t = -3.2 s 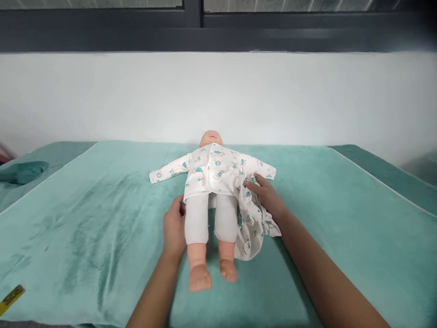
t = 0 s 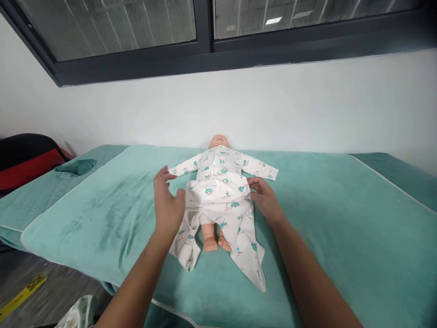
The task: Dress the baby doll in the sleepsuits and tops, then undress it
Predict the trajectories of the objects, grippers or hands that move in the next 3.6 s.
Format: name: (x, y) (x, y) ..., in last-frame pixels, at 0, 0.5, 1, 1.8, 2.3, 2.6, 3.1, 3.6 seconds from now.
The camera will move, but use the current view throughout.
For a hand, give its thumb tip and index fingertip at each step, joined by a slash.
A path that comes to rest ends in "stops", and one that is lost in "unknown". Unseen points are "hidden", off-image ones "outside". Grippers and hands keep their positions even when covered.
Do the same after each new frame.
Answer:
white patterned baby pants: (222, 211) (229, 211) (235, 218) (240, 212) (240, 236) (233, 232) (217, 252) (223, 251)
left hand: (185, 189)/(181, 179) (223, 192)/(231, 190) (241, 194)/(230, 197) (247, 183)/(246, 180) (256, 216)/(256, 213) (235, 211)/(239, 205) (223, 226)/(222, 227) (230, 234)/(232, 224)
right hand: (250, 196)/(248, 186) (249, 187)/(244, 177) (254, 198)/(257, 199) (261, 183)/(249, 186) (253, 190)/(245, 190) (249, 219)/(233, 210) (233, 235)/(224, 228) (240, 233)/(230, 218)

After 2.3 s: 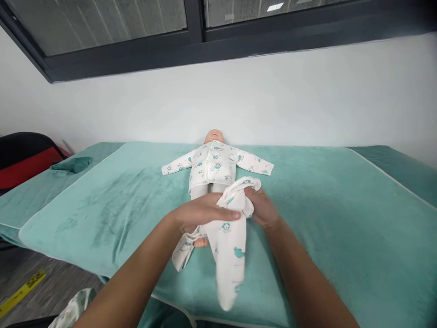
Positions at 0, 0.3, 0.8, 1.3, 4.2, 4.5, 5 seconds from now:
white patterned baby pants: (228, 232) (221, 228) (206, 248) (212, 247) (223, 204) (219, 201) (209, 193)
left hand: (242, 213)/(245, 210) (221, 207)/(229, 201) (210, 223)/(211, 223) (217, 230)/(221, 221) (225, 189)/(224, 183) (212, 179)/(210, 180) (209, 169)/(210, 171)
right hand: (243, 186)/(237, 186) (238, 215)/(224, 207) (224, 231)/(216, 224) (231, 229)/(222, 214) (239, 174)/(238, 175) (238, 175)/(239, 176) (211, 180)/(214, 182)

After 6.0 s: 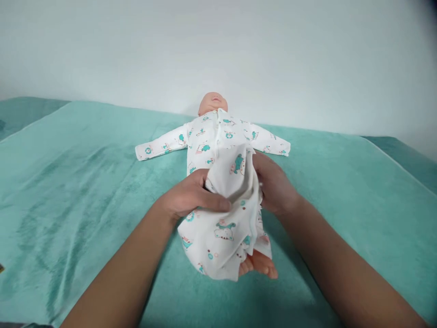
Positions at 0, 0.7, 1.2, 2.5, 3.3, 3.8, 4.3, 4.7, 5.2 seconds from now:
white patterned baby pants: (225, 219) (230, 216) (229, 215) (224, 224) (236, 222) (235, 237) (259, 286) (252, 290) (237, 279)
left hand: (236, 203)/(241, 186) (231, 190)/(233, 174) (224, 171)/(234, 164) (220, 174)/(230, 175) (240, 214)/(244, 186) (243, 210)/(242, 203) (260, 289)/(263, 244) (247, 316)/(239, 269) (212, 286)/(217, 272)

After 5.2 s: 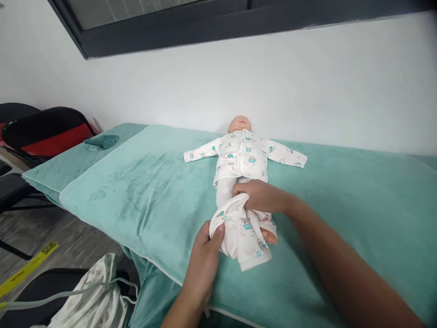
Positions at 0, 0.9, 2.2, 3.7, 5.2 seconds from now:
white patterned baby pants: (240, 230) (233, 214) (235, 213) (235, 205) (236, 204)
left hand: (224, 222)/(228, 225) (215, 183)/(216, 187) (212, 200)/(212, 212) (211, 193)/(212, 205) (217, 198)/(219, 191)
right hand: (240, 204)/(241, 204) (231, 205)/(225, 194) (236, 202)/(227, 181) (235, 193)/(229, 187) (238, 190)/(240, 190)

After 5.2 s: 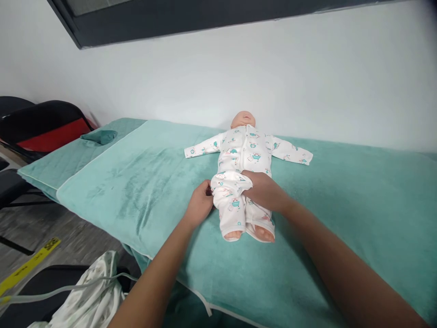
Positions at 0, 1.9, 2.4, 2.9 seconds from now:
white patterned baby top: (245, 149) (274, 155) (213, 145) (213, 145)
left hand: (220, 197)/(221, 190) (211, 172)/(208, 170) (224, 196)/(223, 192) (227, 205)/(225, 200)
right hand: (241, 188)/(243, 189) (301, 171)/(311, 178) (271, 191)/(269, 188) (270, 169)/(269, 165)

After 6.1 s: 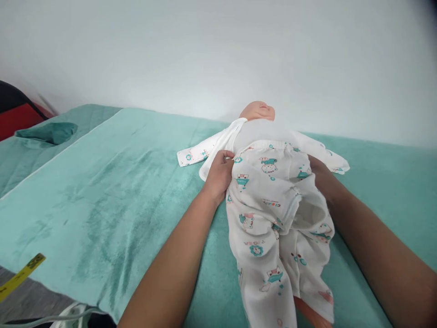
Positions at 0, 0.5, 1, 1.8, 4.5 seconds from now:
white patterned baby pants: (279, 214) (273, 216) (271, 210) (279, 200) (272, 201)
baby doll: (266, 146) (268, 147) (267, 143) (268, 140) (265, 135)
left hand: (239, 162)/(235, 158) (235, 151)/(235, 147) (231, 131)/(229, 137) (250, 129)/(245, 135) (249, 152)/(245, 151)

